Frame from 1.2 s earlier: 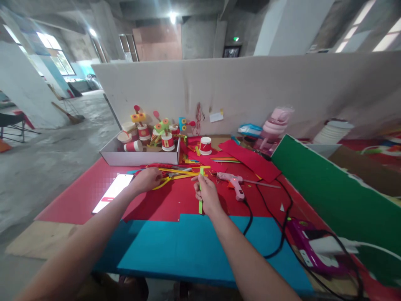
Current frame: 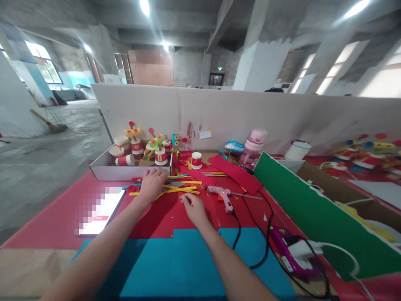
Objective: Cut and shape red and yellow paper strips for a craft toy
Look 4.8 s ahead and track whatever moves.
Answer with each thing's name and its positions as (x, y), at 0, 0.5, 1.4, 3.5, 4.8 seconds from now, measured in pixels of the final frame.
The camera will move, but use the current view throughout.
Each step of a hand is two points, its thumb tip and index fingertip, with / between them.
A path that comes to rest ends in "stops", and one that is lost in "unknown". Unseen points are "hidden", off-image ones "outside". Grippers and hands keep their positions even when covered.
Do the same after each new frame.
light green paper strip: (172, 178) (167, 185) stops
large red paper sheet: (236, 173) (236, 173) (236, 173) (230, 166) (189, 210)
left hand: (163, 179)/(165, 181) (180, 205)/(179, 207) (178, 203)/(177, 206) (176, 198)/(176, 202) (162, 218)/(164, 221)
right hand: (182, 197)/(179, 200) (183, 177)/(180, 177) (185, 175)/(184, 176) (233, 164)/(232, 166) (233, 193)/(235, 192)

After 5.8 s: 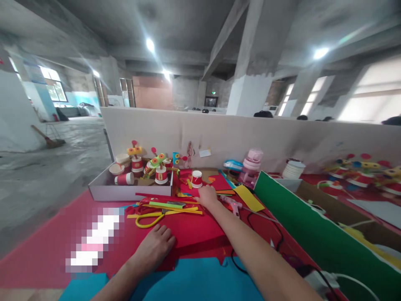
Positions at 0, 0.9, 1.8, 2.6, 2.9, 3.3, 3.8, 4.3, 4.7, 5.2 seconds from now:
large red paper sheet: (194, 231) (194, 231) (193, 230) (224, 184) (222, 187) stops
narrow red paper offcut: (217, 182) (216, 185) (231, 221) (203, 251) (187, 260) (180, 271) (168, 255) (178, 231) (181, 234) (180, 240)
left hand: (172, 243)/(171, 244) (172, 243)/(171, 244) (182, 213)/(183, 213) (220, 184)/(223, 183) (182, 259)/(177, 263) (173, 265)/(172, 268) (162, 239)/(160, 241) (169, 234)/(170, 234) (180, 233)/(178, 234) (179, 235)/(176, 237)
right hand: (194, 198)/(200, 193) (192, 198)/(195, 192) (235, 219)/(229, 217) (201, 257)/(206, 262) (194, 262)/(194, 261) (216, 233)/(214, 231) (243, 224)/(242, 218) (193, 237)/(185, 225) (189, 234)/(184, 230) (189, 237)/(187, 229)

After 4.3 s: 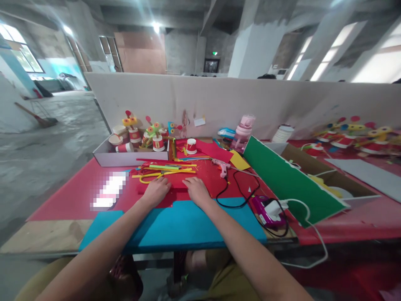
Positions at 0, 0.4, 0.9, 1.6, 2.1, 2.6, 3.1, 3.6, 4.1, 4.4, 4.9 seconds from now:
narrow red paper offcut: (175, 185) (178, 187) (177, 190) (177, 184) (177, 185) (178, 189) (177, 190) (177, 190) (177, 188) (176, 174) (184, 178)
left hand: (168, 186)/(169, 186) (177, 185)/(176, 186) (176, 187)/(174, 189) (172, 182)/(170, 185) (171, 186)/(171, 184) (173, 186)/(172, 184) (175, 190)/(171, 183) (172, 190)/(174, 188) (175, 186)/(177, 186) (172, 176)/(172, 179) (187, 174)/(186, 178)
right hand: (187, 187)/(181, 180) (184, 186)/(180, 184) (184, 188)/(182, 183) (186, 184)/(188, 184) (185, 185)/(187, 181) (183, 185)/(184, 182) (181, 190)/(186, 187) (181, 191)/(185, 188) (182, 187)/(183, 185) (189, 168)/(190, 162) (189, 172)/(188, 174)

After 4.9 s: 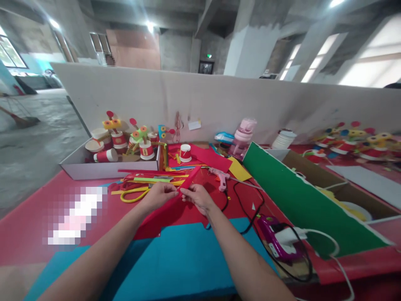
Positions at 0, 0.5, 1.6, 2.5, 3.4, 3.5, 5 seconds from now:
left hand: (179, 191)/(177, 196) (170, 190)/(170, 196) (168, 192)/(164, 199) (168, 193)/(162, 201) (172, 194)/(167, 201) stops
right hand: (181, 189)/(180, 190) (178, 187)/(178, 186) (188, 179)/(189, 182) (193, 176)/(195, 183) (172, 193)/(172, 195) (172, 193)/(173, 196) (190, 179)/(193, 183)

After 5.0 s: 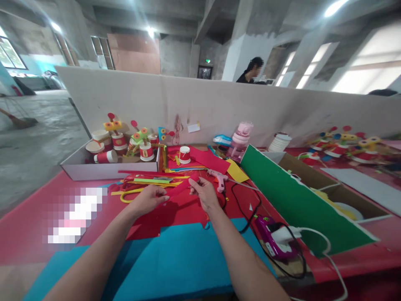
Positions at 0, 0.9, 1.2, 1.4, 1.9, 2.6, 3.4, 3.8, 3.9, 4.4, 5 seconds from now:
narrow red paper offcut: (175, 195) (176, 191) (190, 208) (192, 218) (171, 193) (175, 192) (169, 186) (168, 188) (169, 189) (169, 192) (169, 193)
left hand: (172, 197)/(166, 203) (179, 182)/(179, 186) (167, 181)/(172, 171) (169, 187)/(178, 184) (178, 191)/(175, 196) (178, 197)/(173, 202) (154, 187)/(155, 189) (156, 189)/(157, 193) (158, 189)/(157, 194) (158, 195)/(156, 201) (158, 198)/(155, 205)
right hand: (190, 180)/(192, 184) (179, 186)/(176, 191) (181, 187)/(179, 190) (181, 190)/(179, 196) (175, 189)/(174, 194) (179, 187)/(181, 193) (191, 191)/(187, 182) (190, 188)/(189, 188) (190, 186)/(190, 188) (191, 184)/(195, 187) (190, 184)/(200, 187)

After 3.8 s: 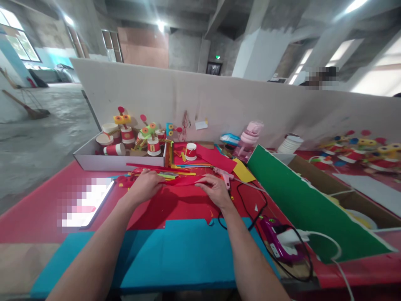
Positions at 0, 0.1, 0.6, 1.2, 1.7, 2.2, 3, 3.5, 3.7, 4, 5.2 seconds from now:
narrow red paper offcut: (175, 183) (175, 184) (175, 187) (176, 187) (176, 187) (176, 189) (176, 188) (173, 191) (159, 201) (156, 208) (177, 181)
left hand: (163, 183)/(163, 187) (164, 183)/(164, 188) (165, 189)/(162, 195) (165, 192)/(161, 198) (166, 192)/(163, 199) (167, 193)/(161, 201) (167, 195)/(161, 204) (171, 197)/(172, 195) (187, 198)/(186, 192) (190, 195)/(185, 198) (176, 189)/(173, 194)
right hand: (196, 183)/(195, 183) (197, 182)/(197, 184) (198, 180)/(202, 184) (197, 180)/(206, 183) (197, 179)/(206, 182) (198, 179)/(202, 180) (199, 177)/(202, 179) (194, 180)/(197, 182) (187, 184)/(190, 187) (186, 186)/(187, 189) (185, 186)/(184, 183)

